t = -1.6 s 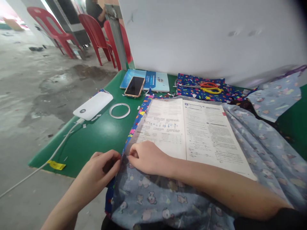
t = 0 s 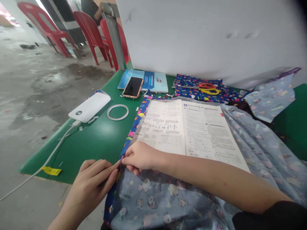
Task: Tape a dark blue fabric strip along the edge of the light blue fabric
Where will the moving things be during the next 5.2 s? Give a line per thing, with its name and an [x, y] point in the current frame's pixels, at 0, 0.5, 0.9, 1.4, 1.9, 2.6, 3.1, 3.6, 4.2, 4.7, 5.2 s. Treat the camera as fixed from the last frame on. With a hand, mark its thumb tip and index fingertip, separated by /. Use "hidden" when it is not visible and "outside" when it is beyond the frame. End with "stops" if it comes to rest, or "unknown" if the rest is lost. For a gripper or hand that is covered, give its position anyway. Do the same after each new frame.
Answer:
dark blue patterned fabric strip: [126, 147] [126, 146] [127, 146] [128, 147] [131, 137] stops
light blue printed fabric: [192, 200] [192, 200] [192, 200] [192, 201] [194, 185] stops
left hand: [116, 171]/[121, 169] [118, 169]/[121, 169] [118, 170]/[119, 172] [119, 168]/[121, 167] [149, 122]/[152, 121] [155, 107]/[152, 99] unknown
right hand: [124, 163]/[129, 169] [125, 164]/[131, 168] [124, 165]/[131, 172] [126, 172]/[136, 183] [172, 103]/[166, 95] [166, 110]/[165, 104] [167, 111]/[165, 104] [166, 111]/[165, 104] [166, 111]/[166, 106] [192, 101]/[188, 96] [193, 100]/[191, 102]

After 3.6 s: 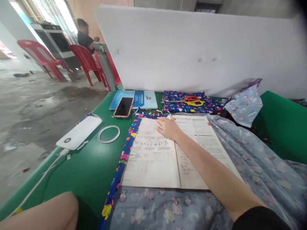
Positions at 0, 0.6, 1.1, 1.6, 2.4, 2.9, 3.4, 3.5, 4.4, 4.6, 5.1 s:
right hand: [157, 127]/[156, 120] [157, 127]/[156, 122] [180, 114]/[176, 110] [181, 113]/[179, 115] [183, 117]/[179, 117] [184, 117]/[180, 115] [183, 117]/[181, 115] [182, 117]/[181, 115] [188, 115]/[183, 115] stops

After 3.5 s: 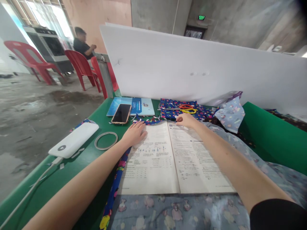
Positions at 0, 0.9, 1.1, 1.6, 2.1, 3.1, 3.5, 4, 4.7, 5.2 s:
open textbook: [173, 156] [173, 156] [173, 156] [173, 156] [173, 156] [173, 153] [173, 149] stops
right hand: [177, 124]/[176, 122] [183, 122]/[179, 122] [184, 122]/[180, 120] [182, 122]/[180, 120] [180, 123]/[177, 120] [182, 120]/[178, 119] [182, 119]/[178, 117] [177, 121]/[175, 116] [227, 175]/[232, 161] [234, 176]/[233, 159]

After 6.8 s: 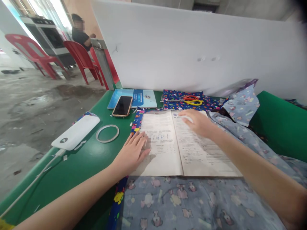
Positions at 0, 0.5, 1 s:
right hand: [183, 119]/[177, 117] [194, 101]/[190, 97] [193, 102]/[191, 100]

